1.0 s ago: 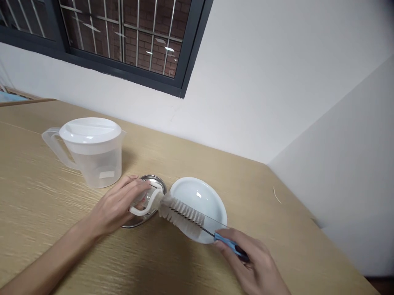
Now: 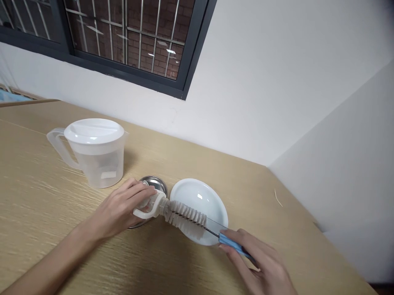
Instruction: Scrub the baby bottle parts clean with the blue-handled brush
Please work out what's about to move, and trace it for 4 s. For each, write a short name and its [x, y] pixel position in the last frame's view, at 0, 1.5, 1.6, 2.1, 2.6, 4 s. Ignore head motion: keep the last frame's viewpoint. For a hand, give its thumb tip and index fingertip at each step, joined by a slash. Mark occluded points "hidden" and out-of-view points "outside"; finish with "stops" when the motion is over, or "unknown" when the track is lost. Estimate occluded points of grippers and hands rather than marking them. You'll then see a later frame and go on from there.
blue-handled bottle brush: [205, 227] hidden [200, 224] [199, 219] [201, 228] [200, 227]

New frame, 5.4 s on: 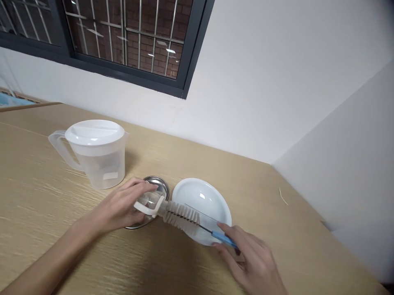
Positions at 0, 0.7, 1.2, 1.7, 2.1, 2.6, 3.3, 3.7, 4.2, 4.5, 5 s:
right hand: [222, 238]/[219, 227] [221, 239]/[219, 241] [242, 249]/[230, 233] [220, 241]/[212, 231] [229, 238]/[223, 230] [224, 238]/[218, 230] [228, 236]/[224, 234] [224, 241]/[220, 236] [223, 239]/[218, 235] [231, 245]/[223, 235] [221, 241]/[219, 235]

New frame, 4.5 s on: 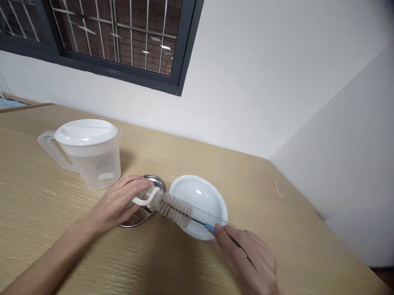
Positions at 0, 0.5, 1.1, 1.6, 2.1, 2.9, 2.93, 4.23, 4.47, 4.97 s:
left hand: [141, 199]/[151, 186] [138, 199]/[150, 186] [141, 200]/[152, 186] [138, 203]/[151, 182] [140, 204]/[152, 186] [138, 200]/[149, 184] [138, 200]/[150, 185] [134, 194]/[150, 184] [131, 194]/[152, 189] [134, 192]/[148, 181]
right hand: [225, 238]/[217, 229] [215, 235]/[213, 229] [220, 229]/[215, 233] [216, 227]/[216, 220] [221, 230]/[218, 223] [215, 232]/[212, 227] [214, 232]/[212, 228] [211, 237]/[210, 231] [211, 237]/[210, 232] [213, 235]/[214, 230]

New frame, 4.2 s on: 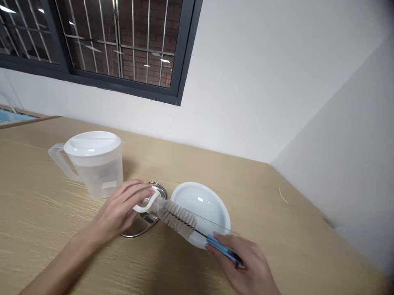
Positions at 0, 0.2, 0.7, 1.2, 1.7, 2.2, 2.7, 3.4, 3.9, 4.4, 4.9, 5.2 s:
blue-handled bottle brush: [196, 229] [196, 232] [200, 227] [231, 209] [221, 212] [224, 214] stops
clear baby bottle with white handles: [145, 200] [144, 202] [143, 198] [138, 194] [139, 200] [138, 200] [141, 192] [171, 197] [175, 188] [171, 192] [170, 226] [168, 253]
left hand: [137, 202]/[153, 192] [134, 202]/[154, 197] [137, 200]/[150, 189] [139, 198]/[144, 182] [147, 207]/[142, 182] [146, 206]/[140, 184] [146, 196]/[144, 178] [171, 192]/[190, 196] [170, 186]/[192, 189] [165, 187]/[186, 189] [171, 235]/[171, 207] [163, 273]/[169, 233]
right hand: [214, 246]/[213, 240] [214, 246]/[212, 241] [216, 243]/[217, 238] [244, 223]/[246, 224] [234, 221]/[234, 217] [266, 210]/[258, 211] [278, 210]/[267, 212] [283, 211]/[269, 211] [280, 211]/[268, 212] [275, 211]/[264, 212] [273, 212]/[264, 213] [270, 211]/[262, 212]

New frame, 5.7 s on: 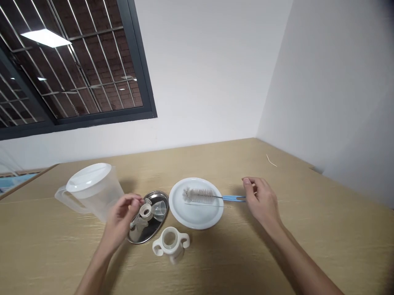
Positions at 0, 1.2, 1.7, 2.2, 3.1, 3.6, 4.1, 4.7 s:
clear nipple with weighted straw: [139, 225] [141, 221] [134, 201] [138, 197] [156, 214] [167, 231] [168, 236] [168, 236]
left hand: [145, 209]/[146, 200] [152, 200]/[148, 203] [140, 195]/[132, 196] [138, 197]/[130, 189] [153, 218]/[149, 208] [165, 238]/[170, 220] [168, 245]/[173, 229] [167, 247]/[175, 229]

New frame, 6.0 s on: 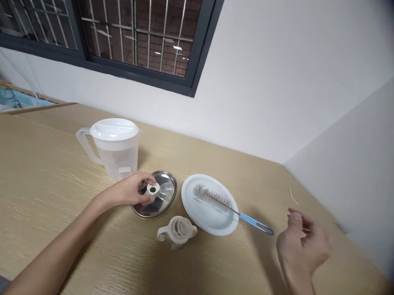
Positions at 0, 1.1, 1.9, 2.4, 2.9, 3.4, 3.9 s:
white bottle collar ring: [153, 189] [155, 188] [157, 183] [156, 182] [159, 179] stops
left hand: [153, 195]/[155, 184] [144, 185]/[147, 170] [146, 183]/[149, 167] [149, 186]/[154, 171] [152, 198]/[154, 170] [158, 183]/[156, 172] [158, 182]/[155, 170]
right hand: [295, 217]/[286, 210] [153, 196]/[156, 183] [153, 191]/[153, 178] [151, 190]/[151, 175] [152, 188]/[156, 171] [147, 185]/[157, 172] [158, 180]/[161, 174]

